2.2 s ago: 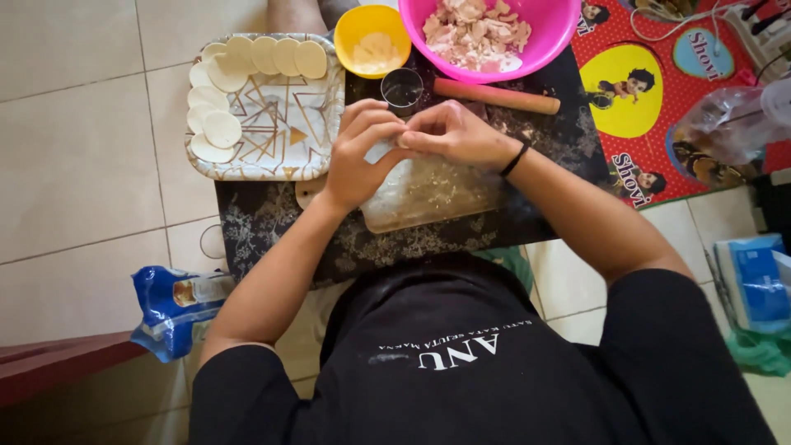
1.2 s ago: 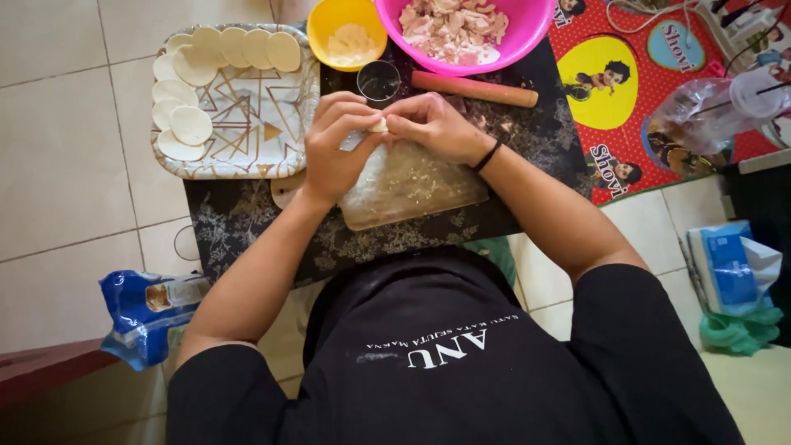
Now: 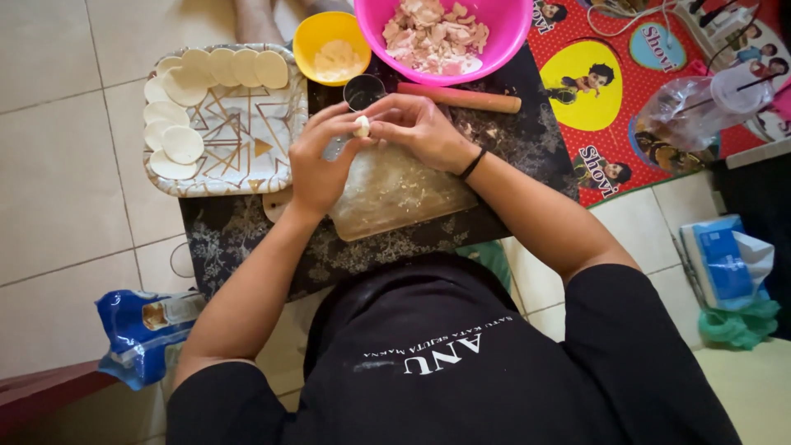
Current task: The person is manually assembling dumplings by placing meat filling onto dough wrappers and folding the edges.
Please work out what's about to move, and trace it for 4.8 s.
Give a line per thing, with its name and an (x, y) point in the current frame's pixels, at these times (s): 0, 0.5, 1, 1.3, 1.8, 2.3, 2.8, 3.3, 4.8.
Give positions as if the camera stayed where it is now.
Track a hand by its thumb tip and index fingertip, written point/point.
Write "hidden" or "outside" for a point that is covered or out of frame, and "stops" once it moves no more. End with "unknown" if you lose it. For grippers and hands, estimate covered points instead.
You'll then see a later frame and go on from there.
left hand: (373, 136)/(360, 126) (373, 137)/(361, 125) (371, 131)/(366, 132) (374, 130)/(365, 120) (375, 133)/(361, 107) (379, 137)/(368, 121) (376, 134)/(372, 121) (376, 132)/(371, 121) (370, 129)/(361, 109)
right hand: (370, 128)/(363, 112) (371, 133)/(364, 114) (370, 134)/(370, 123) (374, 122)/(368, 113) (375, 129)/(362, 95) (372, 130)/(358, 100) (366, 134)/(355, 119) (365, 138)/(361, 142) (367, 132)/(365, 133)

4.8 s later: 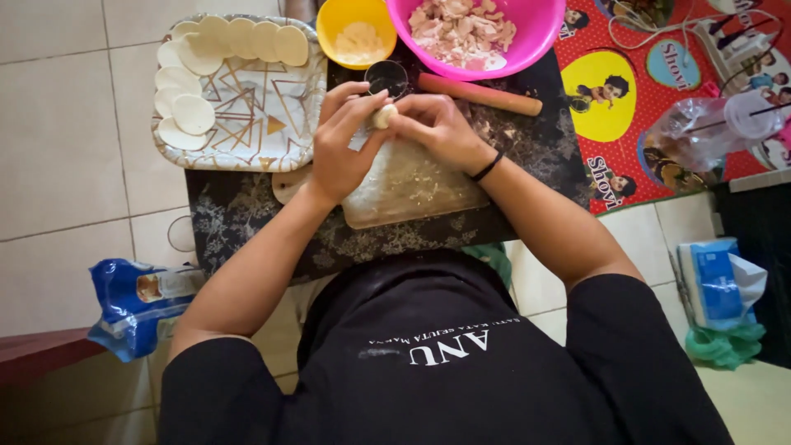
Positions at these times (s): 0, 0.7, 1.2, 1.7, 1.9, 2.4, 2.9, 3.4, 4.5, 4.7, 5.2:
small white dough dumpling: (384, 116) (388, 124) (393, 126) (386, 130) (388, 126) (390, 129) (391, 133) (390, 120) (390, 111) stops
left hand: (394, 119)/(387, 98) (403, 133)/(393, 111) (407, 139)/(396, 120) (407, 134)/(395, 110) (406, 134)/(396, 103) (400, 132)/(401, 106) (401, 135)/(400, 111) (395, 118)/(395, 104) (394, 123)/(383, 98) (387, 124)/(382, 101) (385, 124)/(382, 102)
right hand: (388, 123)/(385, 124) (389, 128)/(384, 138) (385, 134)/(393, 152) (390, 130)/(393, 144) (391, 128)/(394, 141) (391, 126)/(388, 135) (391, 129)/(390, 142) (384, 130)/(386, 138) (392, 118)/(387, 108) (395, 121)/(393, 95) (391, 127)/(391, 109)

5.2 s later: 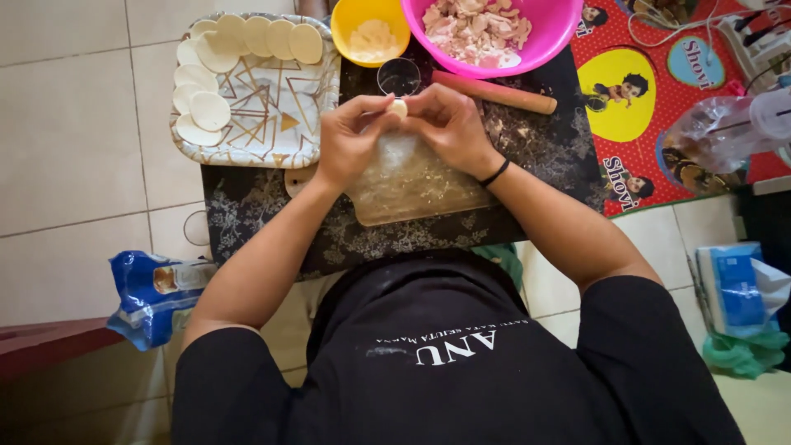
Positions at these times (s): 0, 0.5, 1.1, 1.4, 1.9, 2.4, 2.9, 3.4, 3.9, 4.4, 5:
left hand: (397, 121)/(394, 99) (399, 118)/(397, 105) (406, 121)/(407, 107) (400, 116)/(399, 104) (403, 123)/(399, 108) (407, 122)/(405, 116) (389, 110)/(384, 97) (393, 116)/(389, 91) (392, 114)/(388, 97) (389, 112)/(387, 105) (391, 118)/(394, 98)
right hand: (403, 124)/(404, 106) (399, 125)/(402, 108) (398, 138)/(392, 80) (398, 129)/(395, 76) (405, 129)/(396, 88) (404, 128)/(398, 97) (396, 120)/(399, 97) (401, 114)/(397, 105) (398, 114)/(398, 100) (393, 124)/(395, 109) (400, 120)/(397, 102)

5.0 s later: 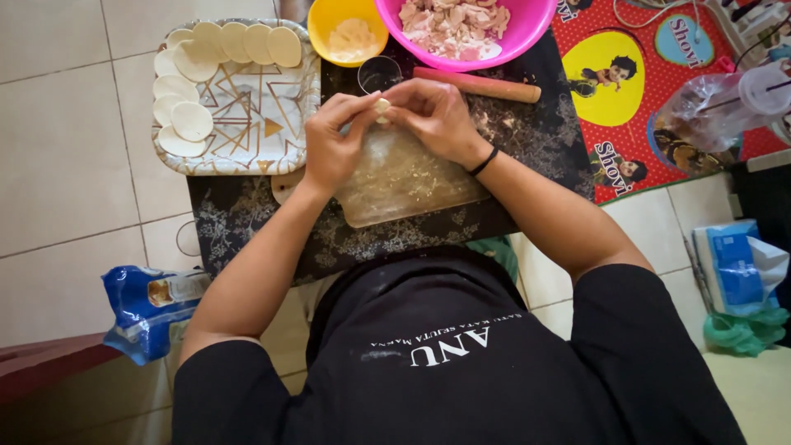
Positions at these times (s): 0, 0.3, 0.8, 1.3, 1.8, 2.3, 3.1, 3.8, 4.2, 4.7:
left hand: (377, 115)/(379, 94) (374, 114)/(375, 93) (378, 117)/(377, 106) (379, 120)/(379, 98) (380, 116)/(377, 103) (379, 122)/(374, 115) (381, 122)/(377, 109) (376, 120)/(372, 106) (384, 120)/(385, 107) (381, 119)/(378, 105)
right hand: (387, 116)/(383, 98) (384, 124)/(383, 98) (381, 129)/(377, 101) (383, 125)/(385, 98) (383, 131)/(380, 98) (380, 133)/(380, 113) (378, 131)/(378, 69) (376, 130)/(371, 85) stops

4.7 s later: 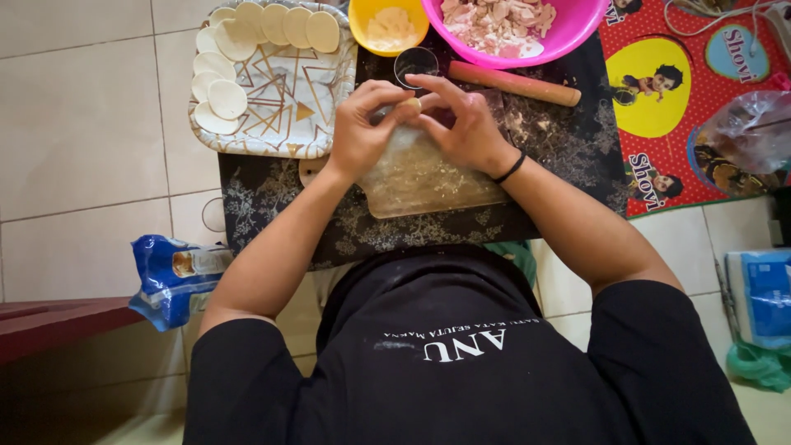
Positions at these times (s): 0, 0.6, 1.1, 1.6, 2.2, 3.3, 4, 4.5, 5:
left hand: (416, 111)/(413, 97) (415, 110)/(411, 96) (415, 115)/(412, 99) (416, 120)/(411, 109) (411, 112)/(410, 94) (409, 109)/(410, 97) (406, 106)/(404, 98) (412, 114)/(410, 101) (409, 102)/(410, 79)
right hand: (410, 122)/(408, 74) (412, 127)/(408, 77) (415, 127)/(406, 78) (416, 131)/(408, 79) (414, 114)/(419, 74) (412, 125)/(410, 75) (415, 120)/(414, 75) (418, 113)/(416, 100) (415, 114)/(417, 79)

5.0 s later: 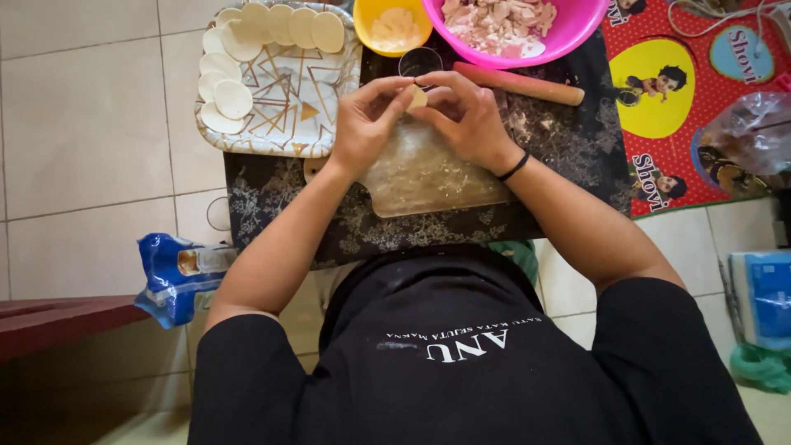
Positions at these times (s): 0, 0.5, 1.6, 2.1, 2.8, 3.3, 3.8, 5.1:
left hand: (411, 102)/(413, 79) (417, 100)/(412, 85) (417, 106)/(415, 87) (413, 107)/(412, 85) (413, 105)/(409, 96) (413, 111)/(411, 91) (411, 101)/(411, 88) (412, 108)/(407, 86)
right hand: (418, 114)/(419, 79) (415, 112)/(417, 93) (419, 111)/(416, 93) (423, 103)/(419, 87) (416, 113)/(410, 90) (419, 112)/(416, 97) (417, 115)/(418, 78) (420, 112)/(416, 86)

